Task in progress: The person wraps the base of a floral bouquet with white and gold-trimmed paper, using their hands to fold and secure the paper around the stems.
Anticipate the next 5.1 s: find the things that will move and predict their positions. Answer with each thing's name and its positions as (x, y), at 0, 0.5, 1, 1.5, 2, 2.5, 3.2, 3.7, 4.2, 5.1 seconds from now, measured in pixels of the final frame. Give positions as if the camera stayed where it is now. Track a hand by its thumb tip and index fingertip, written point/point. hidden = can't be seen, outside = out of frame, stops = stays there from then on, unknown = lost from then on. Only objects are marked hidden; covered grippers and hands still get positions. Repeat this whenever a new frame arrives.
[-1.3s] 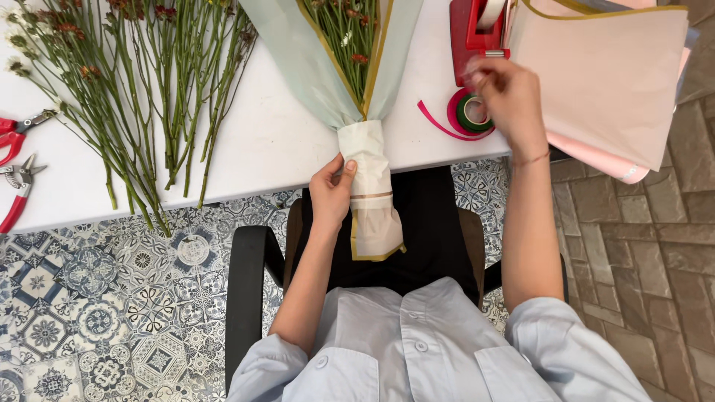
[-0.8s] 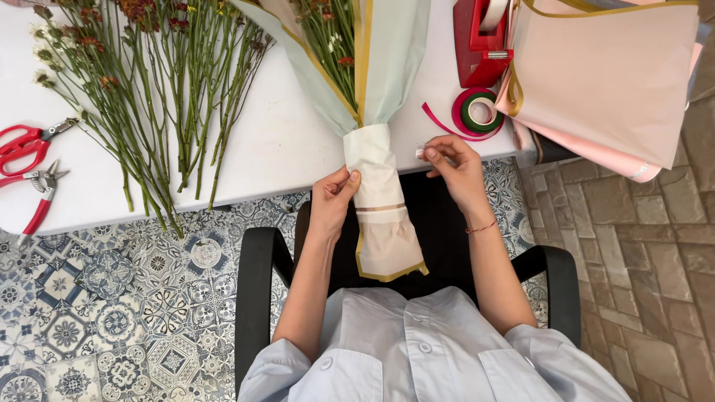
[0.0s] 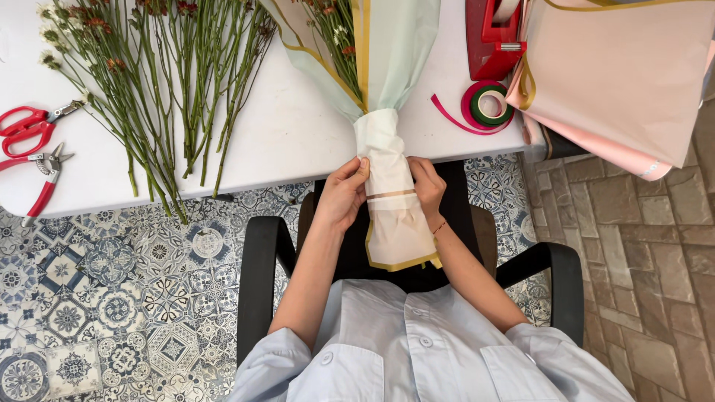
paper-wrapped flower bouquet: (370, 92) (369, 95) (376, 96) (387, 98) (392, 100) (391, 105) (391, 103) stops
left hand: (369, 158)/(371, 153) (369, 162)/(371, 157) (375, 161)/(376, 156) (383, 161)/(380, 152) (384, 163)/(383, 163) (381, 170)/(373, 170) (405, 184)/(385, 170) (405, 183)/(391, 178) (405, 182)/(391, 177) (403, 177)/(392, 173)
right hand: (398, 164)/(400, 164) (394, 166)/(400, 163) (405, 161)/(395, 164) (417, 144)/(405, 150) (392, 158)/(399, 141) (389, 161)/(396, 143) (410, 155)/(419, 139) (508, 35)/(519, 46) (519, 16)/(527, 28) (513, 56)/(520, 64)

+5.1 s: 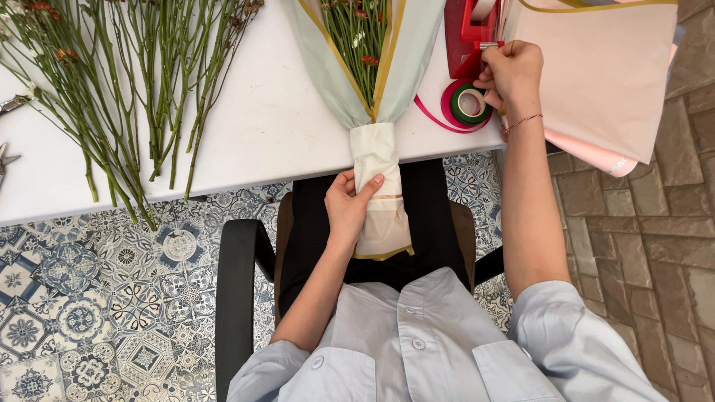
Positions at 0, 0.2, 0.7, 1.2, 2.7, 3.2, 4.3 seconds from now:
paper-wrapped flower bouquet: (370, 96) (370, 96) (375, 97) (374, 98) (378, 102) (387, 116) (368, 81)
piece of clear tape: (487, 41) (487, 49) (391, 99) (342, 160) hidden hidden hidden
left hand: (381, 177)/(370, 172) (381, 177)/(367, 174) (379, 177)/(371, 181) (377, 178)/(345, 178) (381, 185)/(367, 168) (406, 183)/(394, 179) (395, 166)/(379, 146)
right hand: (487, 55)/(494, 63) (483, 62)/(491, 66) (403, 106)/(382, 86) (349, 164)/(342, 149) (382, 178)/(388, 167) (350, 227)/(370, 192) (359, 205)/(357, 176)

